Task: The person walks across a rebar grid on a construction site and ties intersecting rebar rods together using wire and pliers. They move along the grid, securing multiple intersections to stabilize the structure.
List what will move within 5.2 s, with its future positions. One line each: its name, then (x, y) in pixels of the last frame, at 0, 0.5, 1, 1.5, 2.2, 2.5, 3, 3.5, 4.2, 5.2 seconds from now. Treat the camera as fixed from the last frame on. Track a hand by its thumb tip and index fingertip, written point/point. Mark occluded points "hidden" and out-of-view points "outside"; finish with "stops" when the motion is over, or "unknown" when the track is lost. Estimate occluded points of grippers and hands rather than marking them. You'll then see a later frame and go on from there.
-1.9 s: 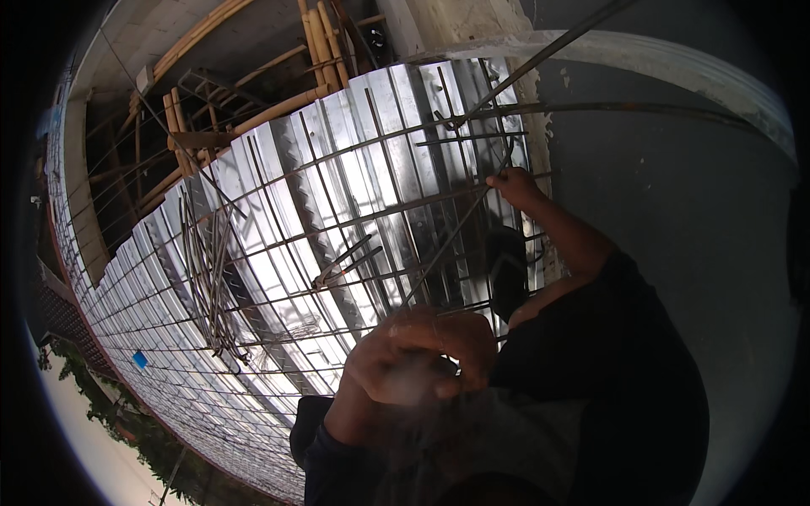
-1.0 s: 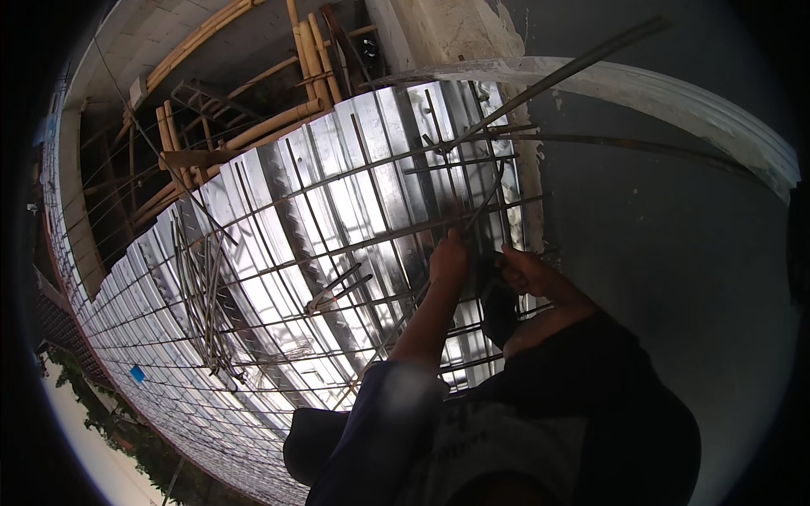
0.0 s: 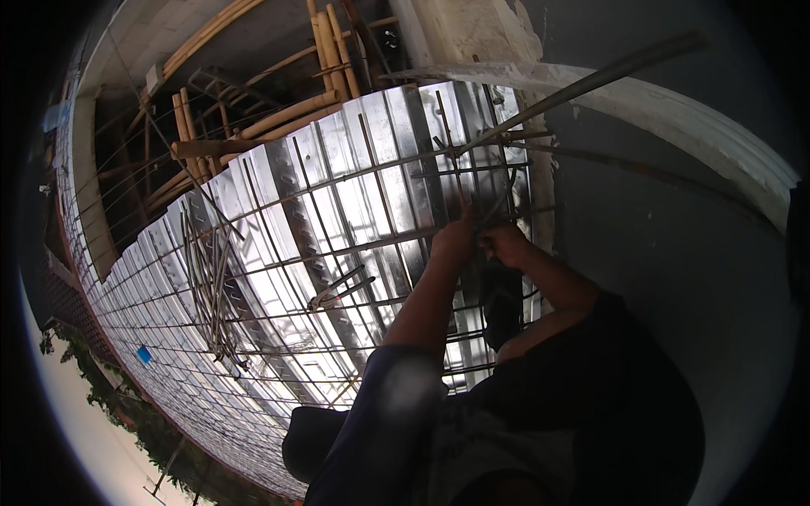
long-handled metal pliers: (337, 291) (337, 291) (337, 291) (337, 291) (337, 291) (337, 291) (337, 291) (337, 291) (348, 290) (521, 227)
left hand: (474, 237)/(469, 210) (478, 232)/(470, 210) (469, 239)/(477, 216) (476, 248)/(480, 212) (480, 246)/(485, 216) (479, 246)/(485, 216) (481, 244)/(485, 214) (388, 286)/(387, 279) (407, 302)/(406, 294) (429, 290)/(431, 288)
right hand: (483, 231)/(480, 231) (480, 230)/(480, 234) (485, 230)/(484, 234) (502, 245)/(502, 252) (490, 241)/(496, 242) (508, 215)/(512, 220) (495, 241)/(491, 251) (431, 194)/(449, 176) (362, 293)/(364, 282) (540, 234)/(544, 224)

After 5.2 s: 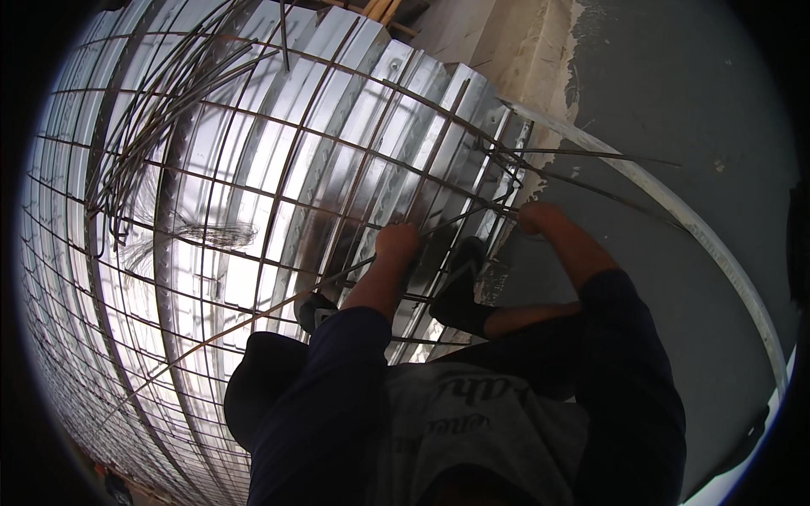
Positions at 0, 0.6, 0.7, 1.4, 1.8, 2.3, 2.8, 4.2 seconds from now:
long-handled metal pliers: (516, 218) (518, 230) (518, 230) (516, 224) (518, 230) (516, 247) (519, 238) (529, 206)
left hand: (410, 239)/(406, 239) (410, 239)/(406, 239) (410, 240)/(405, 239) (407, 238)/(403, 239) (419, 232)/(417, 227) (503, 231)/(517, 213) (500, 238)/(502, 230) (514, 218)/(512, 206)
right hand: (528, 228)/(528, 224) (518, 249)/(525, 244) (519, 250)/(527, 242) (523, 239)/(527, 232) (514, 242)/(518, 240) (508, 246)/(505, 254) (514, 256)/(522, 243) (534, 216)/(541, 211)

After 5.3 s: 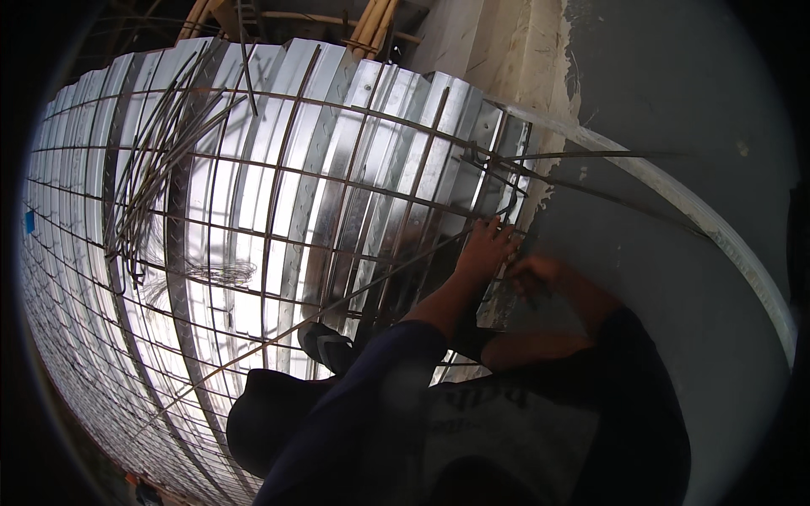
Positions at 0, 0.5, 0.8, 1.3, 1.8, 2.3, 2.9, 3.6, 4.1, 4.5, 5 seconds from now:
long-handled metal pliers: (513, 263) (527, 246) (524, 258) (527, 244) hidden hidden (485, 222) (389, 219) (360, 230) (353, 224) (353, 224)
short piece of thin tie wire: hidden hidden hidden hidden hidden hidden hidden (424, 155) (442, 180) (458, 191) (503, 213)
left hand: (503, 254)/(513, 237) (517, 253)/(520, 239) (513, 252)/(518, 240) (518, 244)/(525, 235) (518, 247)/(522, 239) (520, 251)/(523, 238) (464, 209)/(460, 215) (387, 218)/(387, 209) (364, 206)/(353, 201) (444, 186)/(442, 193) (500, 210)/(488, 213)
right hand: (511, 270)/(511, 279) (533, 263)/(540, 249) (525, 274)/(527, 281) (531, 263)/(533, 253) (533, 270)/(534, 262) (537, 278)/(537, 270) (506, 255)/(489, 232) (441, 181)/(434, 189) (464, 204)/(454, 199) (475, 212)/(468, 203) (519, 224)/(507, 222)

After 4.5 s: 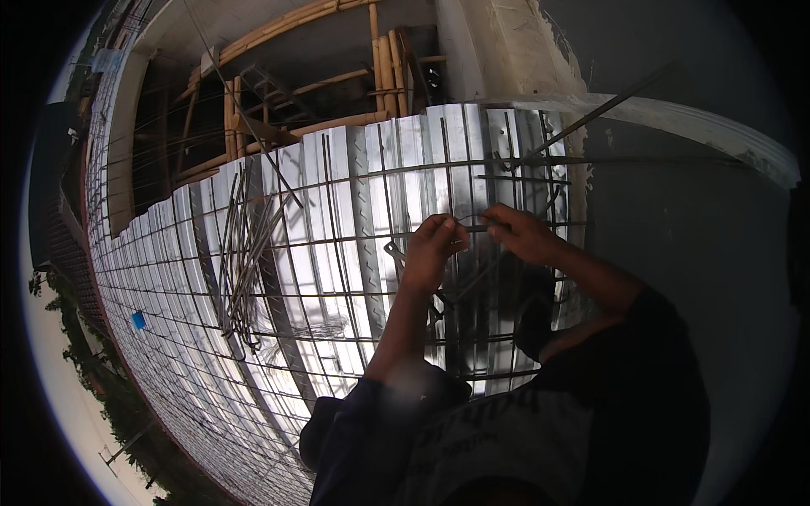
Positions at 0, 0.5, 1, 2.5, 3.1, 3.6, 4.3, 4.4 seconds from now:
short piece of thin tie wire: (470, 218) (506, 228) (526, 257) (533, 273) hidden hidden hidden hidden
left hand: (449, 221)/(458, 225) (495, 229)/(493, 233) (515, 240)/(513, 241) (522, 269)/(526, 254) (509, 274)/(509, 258) (513, 249)/(513, 239) (545, 221)/(542, 195) (545, 221)/(543, 194)
right hand: (493, 231)/(487, 224) (525, 233)/(517, 233) (533, 269)/(533, 279) (552, 287)/(550, 286) (586, 223)/(585, 225) (563, 215)/(563, 216) (579, 212)/(577, 216) (578, 212)/(577, 216)

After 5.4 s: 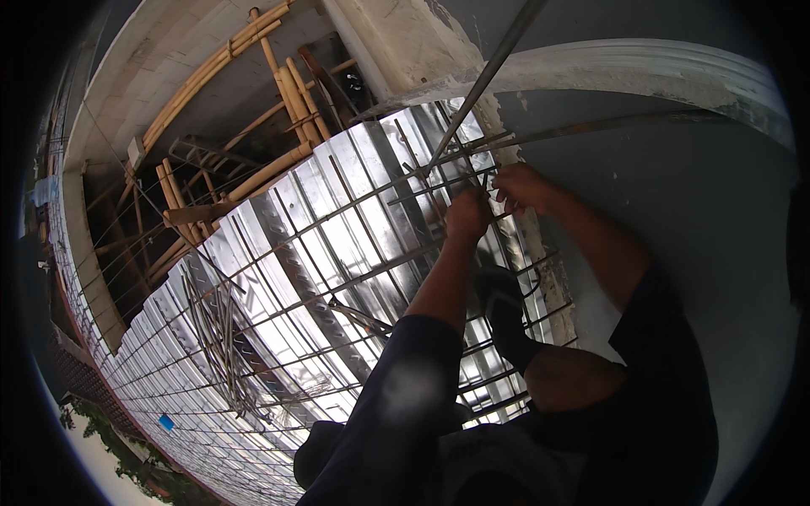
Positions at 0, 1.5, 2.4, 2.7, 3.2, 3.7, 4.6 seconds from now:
long-handled metal pliers: (362, 319) (362, 319) (370, 316) (360, 330) (353, 341) (357, 333) (409, 272)
left hand: (484, 198)/(483, 192) (488, 213)/(479, 194) (384, 313)/(362, 318) (369, 329)/(353, 327) (361, 339)/(349, 336) (367, 332)/(353, 325) (434, 266)/(422, 261)
right hand: (492, 186)/(496, 197) (480, 197)/(488, 201) (480, 207)/(485, 204) (493, 199)/(492, 194) (495, 195)/(497, 189) (494, 171)/(498, 180) (447, 305)/(438, 267)

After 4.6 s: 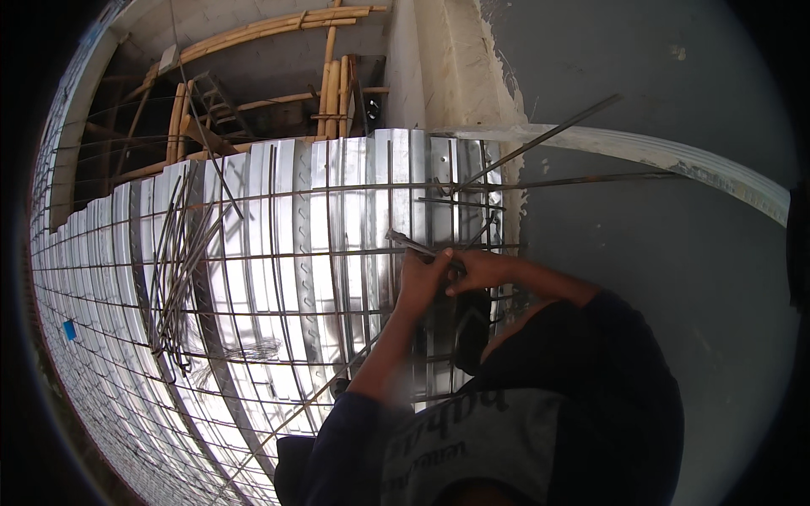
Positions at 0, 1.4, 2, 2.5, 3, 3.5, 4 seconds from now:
long-handled metal pliers: (425, 252) (485, 227) (502, 224) (541, 241) (527, 242) (526, 241) (521, 249)
left hand: (449, 253)/(431, 252) (496, 281)/(486, 273) (503, 253)/(504, 254) (505, 260)/(505, 253) (506, 265)/(506, 258) (494, 275)/(496, 266) (473, 281)/(476, 268)
right hand: (451, 287)/(445, 260) (504, 249)/(499, 241) (519, 252)/(512, 241) (557, 259)/(554, 255) (542, 258)/(549, 258) (540, 261)/(546, 263) (533, 273)/(526, 252)

